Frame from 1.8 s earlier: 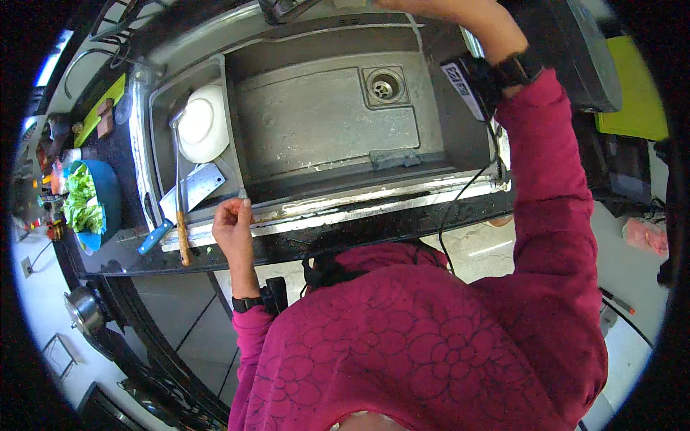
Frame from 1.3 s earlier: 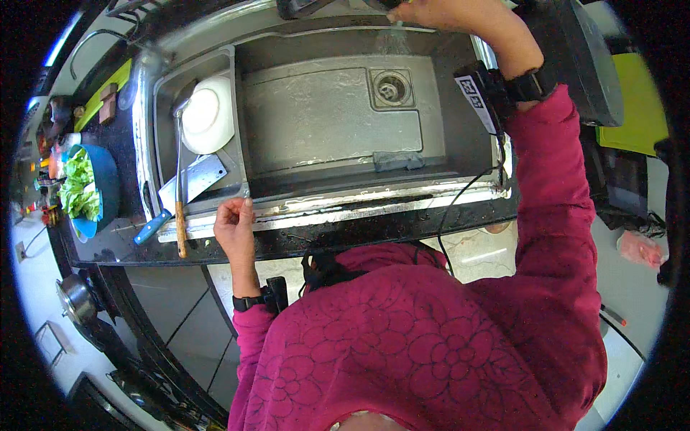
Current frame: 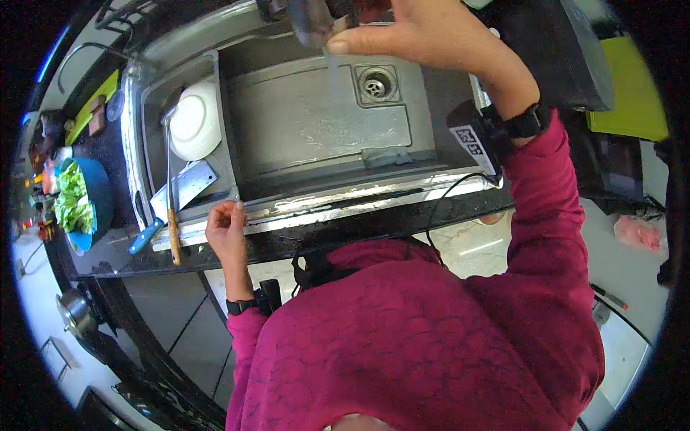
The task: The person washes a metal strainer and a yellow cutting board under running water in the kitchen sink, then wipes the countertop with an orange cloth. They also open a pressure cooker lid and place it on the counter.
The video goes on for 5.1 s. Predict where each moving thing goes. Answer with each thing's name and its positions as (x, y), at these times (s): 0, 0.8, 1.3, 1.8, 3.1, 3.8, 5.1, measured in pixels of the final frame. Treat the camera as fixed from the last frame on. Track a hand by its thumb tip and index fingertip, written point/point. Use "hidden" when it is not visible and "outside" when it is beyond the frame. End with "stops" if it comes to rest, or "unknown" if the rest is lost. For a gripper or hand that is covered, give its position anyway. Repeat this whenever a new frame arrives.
metal faucet spray head: (321, 19) outside stops
round metal sink strainer: (523, 120) (523, 120) (519, 117) (348, 121) (376, 84) stops
small gray dishrag: (386, 157) (386, 157) (386, 157) (386, 157) (386, 157) (374, 163) (335, 124)
left hand: (239, 203)/(236, 207) (309, 115)/(309, 106) (262, 129)/(252, 137) (214, 87)/(206, 78) (296, 30)/(317, 6) (222, 201)/(219, 188) (213, 286)/(205, 283)
right hand: (336, 45)/(332, 1) (333, 125)/(335, 118) (511, 128)/(516, 124) (372, 129)/(371, 129) (388, 105)/(381, 97) (398, 157)/(382, 160) (336, 161)/(337, 159)

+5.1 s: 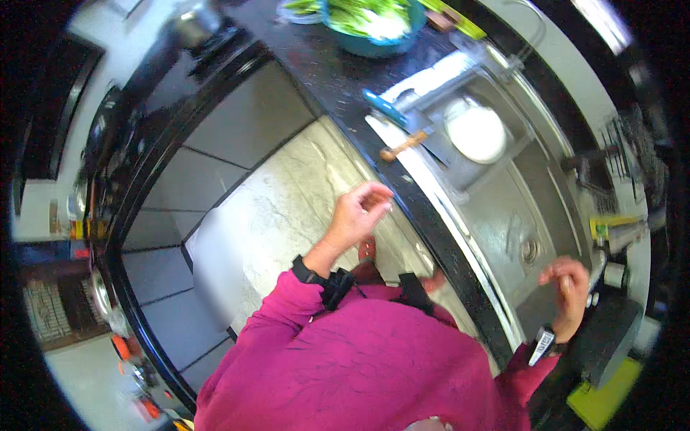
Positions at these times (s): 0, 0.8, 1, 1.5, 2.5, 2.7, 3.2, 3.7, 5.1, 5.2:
left hand: (389, 205)/(388, 196) (255, 290)/(251, 289) (255, 323)/(250, 323) (234, 344)/(230, 344) (204, 374)/(203, 374) (201, 384)/(200, 383) (226, 420)/(226, 419) outside outside outside
right hand: (564, 275)/(556, 272) outside/(292, 430) outside outside (178, 286)/(174, 281) (179, 290)/(180, 289) (179, 318)/(177, 315) (196, 403)/(197, 404) outside outside

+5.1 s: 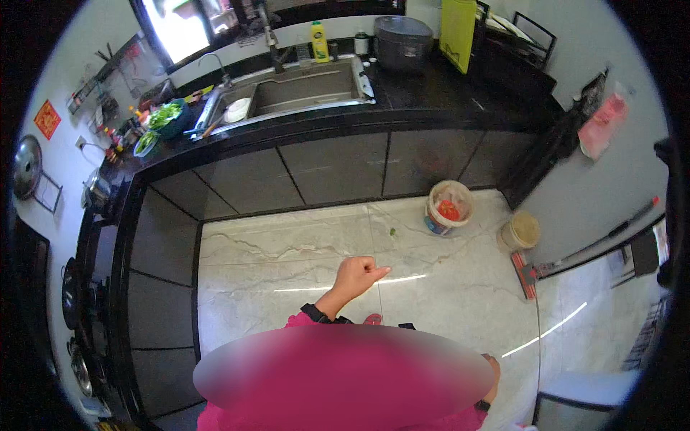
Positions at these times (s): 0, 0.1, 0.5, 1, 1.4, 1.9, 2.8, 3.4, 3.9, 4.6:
left hand: (389, 270)/(368, 277) (379, 264)/(360, 271) (346, 251)/(336, 263) (354, 252)/(347, 268) (316, 279)/(316, 295) (232, 325)/(232, 326) (190, 332)/(180, 336) (229, 412)/(222, 415) (190, 393)/(187, 393) (235, 285)/(232, 280)
right hand: (474, 366)/(478, 360) (475, 355)/(478, 350) (479, 302)/(481, 296) (475, 246)/(475, 240) (446, 233)/(444, 228) (352, 220)/(349, 214) (228, 213)/(225, 212) (191, 296)/(194, 294) (218, 277)/(222, 277) (384, 227)/(384, 229)

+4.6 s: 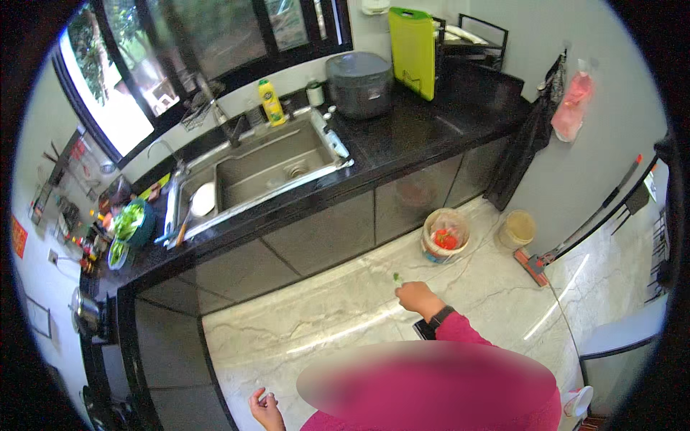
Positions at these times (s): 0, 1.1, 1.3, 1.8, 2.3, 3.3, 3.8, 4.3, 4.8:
yellow cutting board with green handle: (413, 52) (413, 52) (413, 52) (424, 46) (421, 34) (291, 226) (291, 232) (287, 224) (240, 222)
left hand: (273, 395)/(266, 389) (273, 207)/(269, 203) (287, 208)/(283, 209) (317, 193)/(314, 191) (307, 179)/(305, 179) (271, 278)/(276, 271) (278, 287)/(286, 281) (273, 257)/(271, 253) (232, 267)/(226, 264)
right hand: (403, 296)/(403, 297) (440, 70)/(448, 61) (435, 43)/(446, 37) (437, 32)/(441, 33) (460, 2)/outside (316, 243)/(302, 245) (328, 205)/(315, 196) (321, 169)/(313, 161) (289, 171)/(285, 162)

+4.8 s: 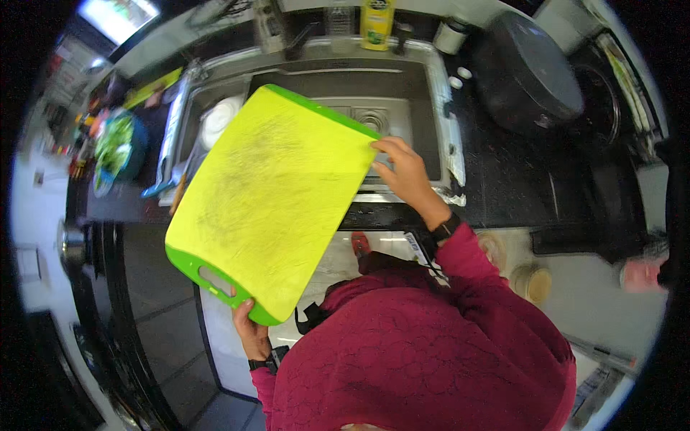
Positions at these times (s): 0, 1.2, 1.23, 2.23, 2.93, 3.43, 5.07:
yellow cutting board with green handle: (270, 201) (269, 214) (266, 215) (225, 221) (187, 213) (196, 212) (208, 316)
left hand: (250, 302)/(240, 275) (243, 313)/(236, 288) (243, 314)/(235, 290) (228, 317)/(213, 297) (181, 304)/(173, 285) (189, 303)/(185, 287) (252, 361)/(236, 343)
right hand: (377, 167)/(376, 148) (523, 144)/(516, 139) (522, 144)/(516, 140) (343, 71)/(342, 48) (330, 116)/(326, 117) (314, 103)/(321, 110) (305, 93)/(313, 86)

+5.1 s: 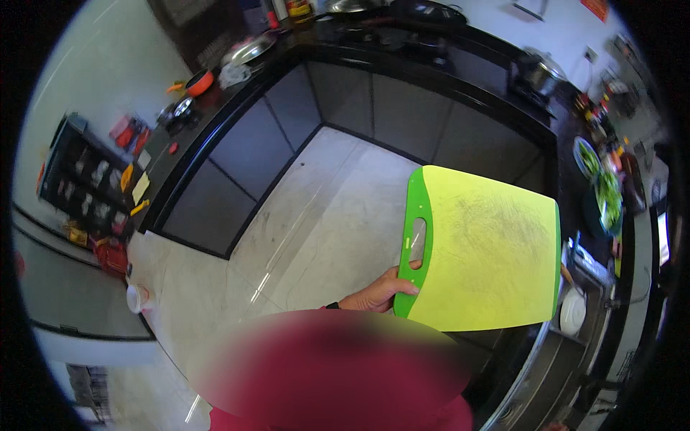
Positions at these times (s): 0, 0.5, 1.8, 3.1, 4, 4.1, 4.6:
yellow cutting board with green handle: (480, 250) (288, 163) (132, 280) (136, 296) (210, 356) (222, 361) (291, 378)
orange cloth: (126, 177) (126, 177) (126, 177) (140, 195) (131, 363) (143, 381) outside
left hand: (416, 290)/(433, 265) (257, 219)/(272, 200) (145, 310)/(147, 314) (145, 279)/(151, 291) (196, 273)/(221, 294) (198, 273)/(226, 293) (207, 294)/(244, 298)
right hand: (580, 428)/(578, 430) (520, 251)/(523, 249) (163, 167)/(158, 167) (140, 190)/(137, 192) (119, 360)/(123, 364) (130, 378)/(135, 383) outside

